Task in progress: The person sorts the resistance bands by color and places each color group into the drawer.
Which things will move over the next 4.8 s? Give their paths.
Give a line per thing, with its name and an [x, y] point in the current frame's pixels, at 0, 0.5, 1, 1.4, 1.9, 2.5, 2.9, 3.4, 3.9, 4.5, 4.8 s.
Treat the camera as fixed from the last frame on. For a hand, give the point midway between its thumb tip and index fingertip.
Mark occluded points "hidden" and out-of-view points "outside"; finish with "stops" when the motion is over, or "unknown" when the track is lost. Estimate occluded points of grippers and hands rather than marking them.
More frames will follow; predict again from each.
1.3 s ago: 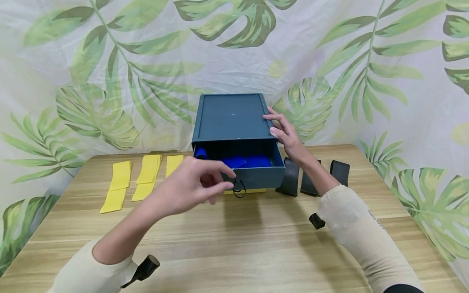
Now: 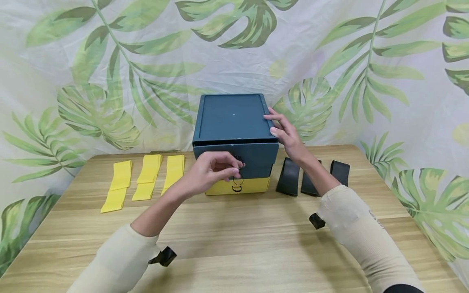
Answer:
dark teal drawer with loop pull: [251, 173] [251, 173] [251, 173] [238, 171] [236, 179] [236, 191] stops
left hand: [230, 171] [225, 163] [230, 186] [227, 190] [228, 203] [228, 220] [227, 224] [188, 210] [177, 177] [179, 167] [174, 161]

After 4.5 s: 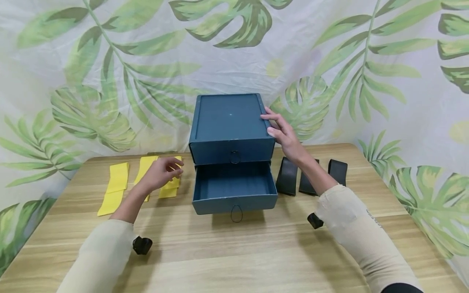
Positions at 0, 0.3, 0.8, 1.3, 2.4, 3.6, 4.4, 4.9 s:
yellow resistance band: [171, 186] [171, 186] [171, 186] [172, 178] [172, 173] [175, 165] [177, 160] [202, 156]
left hand: [176, 168] [172, 162] [165, 156] [164, 159] [161, 155] [164, 152] [165, 142] [188, 135]

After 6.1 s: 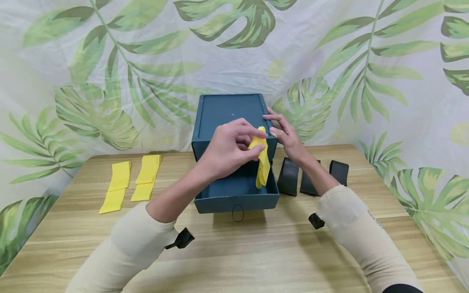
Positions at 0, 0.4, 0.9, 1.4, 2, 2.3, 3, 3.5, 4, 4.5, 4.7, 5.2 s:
yellow resistance band: [262, 159] [267, 169] [250, 184] [239, 187] [236, 188] stops
yellow resistance band: [147, 177] [147, 177] [147, 177] [147, 177] [147, 177] [147, 177] [147, 177] [147, 181] [149, 181] [146, 180] [149, 179] [158, 166]
left hand: [255, 144] [263, 155] [239, 176] [220, 181] [212, 183] [193, 165] [153, 157] [150, 160] [145, 159] [143, 162] [144, 161] [146, 151]

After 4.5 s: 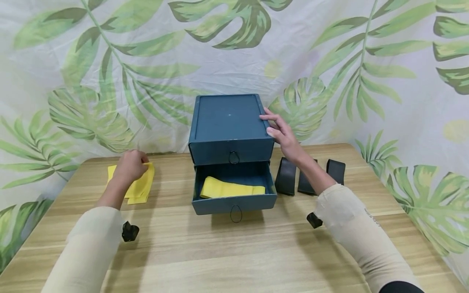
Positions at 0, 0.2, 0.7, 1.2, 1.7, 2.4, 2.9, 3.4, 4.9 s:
yellow resistance band: [141, 184] [144, 183] [152, 172] [156, 160] [168, 158] [181, 157] [211, 160] [253, 164] [249, 181]
left hand: [139, 164] [141, 163] [142, 153] [148, 143] [158, 140] [168, 133] [202, 133] [245, 139] [240, 169]

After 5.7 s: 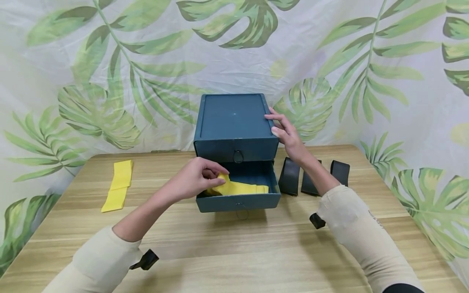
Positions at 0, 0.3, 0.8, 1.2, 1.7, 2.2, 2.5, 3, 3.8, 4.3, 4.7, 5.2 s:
yellow resistance band: [118, 186] [118, 186] [118, 186] [118, 186] [118, 186] [121, 191] [121, 190] [121, 190] [121, 190] [128, 185] [140, 184] hidden
left hand: [217, 179] [215, 180] [202, 174] [156, 156] [123, 163] [119, 168] [114, 170] unknown

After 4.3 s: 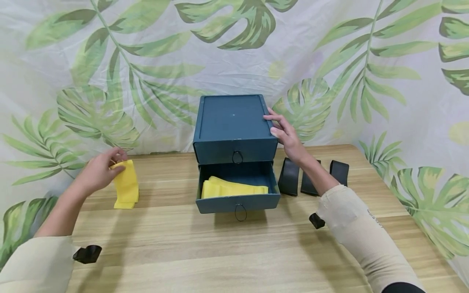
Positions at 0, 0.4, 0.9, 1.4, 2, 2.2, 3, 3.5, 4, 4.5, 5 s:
yellow resistance band: [127, 183] [138, 178] [156, 173] [166, 167] [177, 164] [178, 160] [237, 159] [265, 156] [267, 169] [241, 182] [237, 187]
left hand: [121, 164] [131, 160] [145, 153] [150, 150] [158, 147] [164, 145] [225, 141] [254, 142] [260, 157] [225, 179] [212, 187]

